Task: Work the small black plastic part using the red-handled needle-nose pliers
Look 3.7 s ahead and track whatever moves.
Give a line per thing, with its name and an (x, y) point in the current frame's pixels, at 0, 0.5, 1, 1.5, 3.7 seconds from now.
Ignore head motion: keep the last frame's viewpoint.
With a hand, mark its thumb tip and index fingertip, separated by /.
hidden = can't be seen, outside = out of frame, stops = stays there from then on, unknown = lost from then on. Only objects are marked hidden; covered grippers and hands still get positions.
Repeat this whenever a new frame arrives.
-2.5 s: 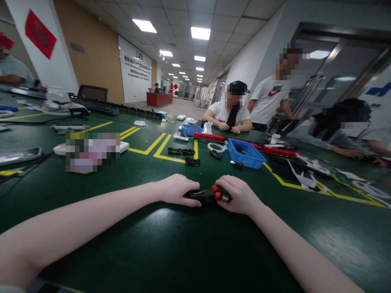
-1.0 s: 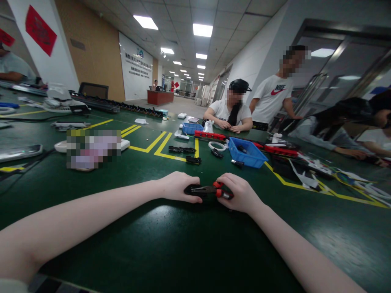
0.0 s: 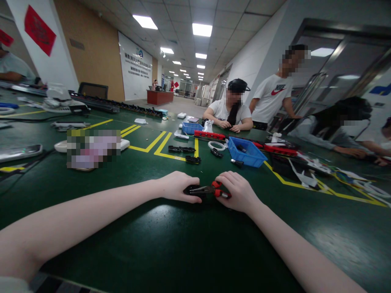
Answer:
left hand: (200, 202)/(193, 191) (200, 201)/(193, 190) (200, 201)/(193, 191) (200, 201)/(193, 189) (252, 254)/(250, 245)

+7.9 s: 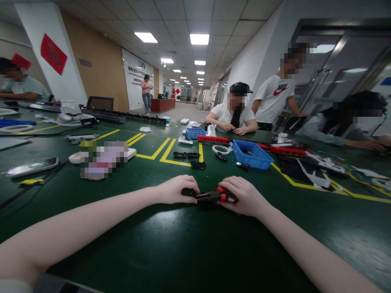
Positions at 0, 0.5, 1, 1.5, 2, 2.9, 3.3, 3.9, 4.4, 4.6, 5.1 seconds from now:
right hand: (220, 200)/(218, 188) (218, 201)/(219, 187) (218, 200)/(218, 186) (217, 199)/(219, 187) (219, 199)/(220, 188) (216, 200)/(219, 189) (217, 197)/(219, 186) (218, 199)/(218, 187) (222, 188)/(223, 189) stops

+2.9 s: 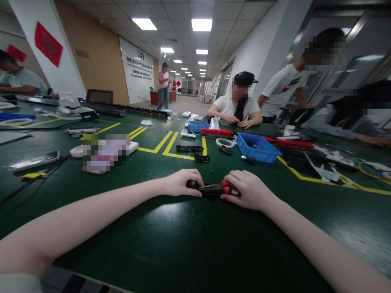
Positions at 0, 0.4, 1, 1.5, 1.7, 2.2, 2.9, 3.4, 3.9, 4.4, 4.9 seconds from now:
left hand: (201, 197)/(203, 190) (202, 196)/(202, 190) (202, 196)/(202, 190) (201, 195)/(202, 188) (202, 196)/(203, 189) (202, 195)/(203, 188) (201, 196)/(203, 189) (202, 196)/(203, 189) (202, 196)/(203, 190) (203, 207)/(201, 187) (204, 204)/(209, 177)
right hand: (222, 194)/(225, 183) (223, 191)/(225, 180) (224, 193)/(225, 181) (229, 182)/(229, 183) (231, 180)/(229, 182) (231, 181)/(230, 180) (228, 185)/(228, 181) (228, 193)/(231, 181) (227, 193)/(229, 178) (225, 189)/(229, 174) (224, 190)/(229, 175)

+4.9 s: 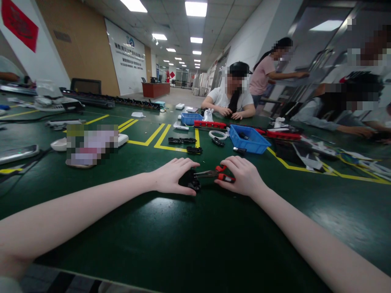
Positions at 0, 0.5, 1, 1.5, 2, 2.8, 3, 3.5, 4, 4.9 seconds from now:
left hand: (195, 194)/(200, 168) (190, 189)/(203, 162) (196, 191)/(198, 159) (195, 190)/(201, 162) (194, 193)/(199, 167) (194, 192)/(200, 165) stops

